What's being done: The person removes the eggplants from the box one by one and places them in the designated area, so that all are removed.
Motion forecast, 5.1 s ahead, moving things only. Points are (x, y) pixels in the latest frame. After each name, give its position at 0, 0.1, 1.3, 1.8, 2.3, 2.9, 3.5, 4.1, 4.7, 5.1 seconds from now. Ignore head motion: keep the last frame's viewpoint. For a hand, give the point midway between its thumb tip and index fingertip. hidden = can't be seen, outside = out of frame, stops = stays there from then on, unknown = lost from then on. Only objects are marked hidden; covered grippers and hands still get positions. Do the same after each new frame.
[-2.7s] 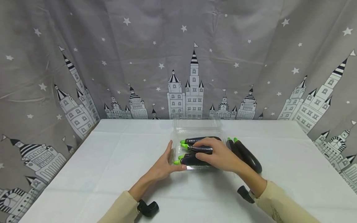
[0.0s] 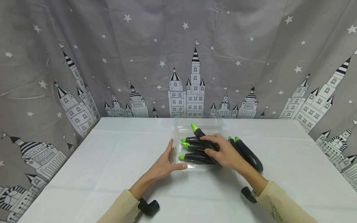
dark purple eggplant: (208, 144) (209, 144) (237, 148) (256, 149) (264, 152) (260, 154) (259, 154) stops
right hand: (196, 144) (197, 144) (227, 144) (244, 145) (251, 148) stops

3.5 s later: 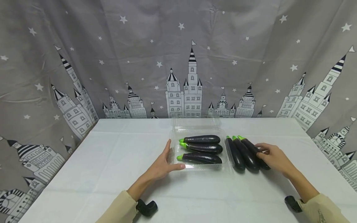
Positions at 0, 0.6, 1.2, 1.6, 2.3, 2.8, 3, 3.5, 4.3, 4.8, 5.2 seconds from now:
right hand: (248, 150) (248, 150) (248, 149) (248, 148) (248, 143) (237, 142) (228, 146) (207, 152) (187, 153) (187, 156) (187, 157)

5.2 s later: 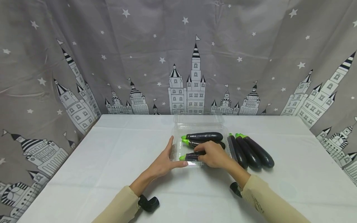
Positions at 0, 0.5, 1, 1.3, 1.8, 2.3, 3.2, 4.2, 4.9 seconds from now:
dark purple eggplant: (200, 156) (199, 153) (205, 144) (207, 142) (210, 141) (210, 141) (211, 139) (226, 149) (257, 149)
right hand: (189, 154) (189, 152) (193, 144) (194, 140) (200, 136) (201, 136) (203, 131) (215, 139) (244, 139)

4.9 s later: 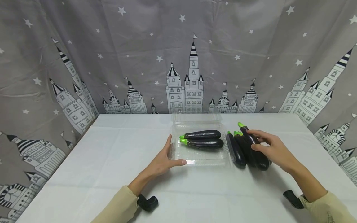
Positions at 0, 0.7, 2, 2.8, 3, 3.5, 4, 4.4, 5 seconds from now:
dark purple eggplant: (255, 147) (271, 145) (269, 149) (267, 149) stops
right hand: (241, 137) (256, 135) (254, 139) (258, 143) (257, 143) (257, 144) (257, 144) (259, 139) (253, 134)

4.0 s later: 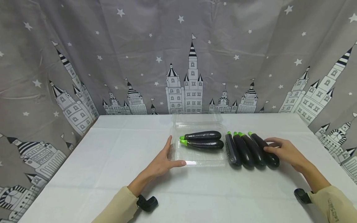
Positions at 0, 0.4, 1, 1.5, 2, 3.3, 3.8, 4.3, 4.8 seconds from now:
dark purple eggplant: (203, 144) (203, 144) (203, 144) (203, 144) (203, 144) (201, 145) (199, 146) (197, 147) (197, 149)
right hand: (256, 144) (259, 139) (253, 135) (236, 136) (221, 139) (193, 144) (191, 145) (189, 148) (189, 149)

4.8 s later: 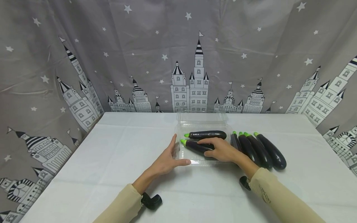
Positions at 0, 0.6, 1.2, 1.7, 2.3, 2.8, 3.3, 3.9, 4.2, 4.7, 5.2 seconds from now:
dark purple eggplant: (202, 148) (204, 145) (203, 144) (205, 141) (207, 138) (215, 139) (228, 141) (251, 147) (265, 145) (280, 144) (289, 147)
right hand: (194, 148) (195, 147) (194, 144) (196, 140) (198, 136) (205, 134) (218, 137) (241, 143) (255, 140) (271, 138) (279, 141)

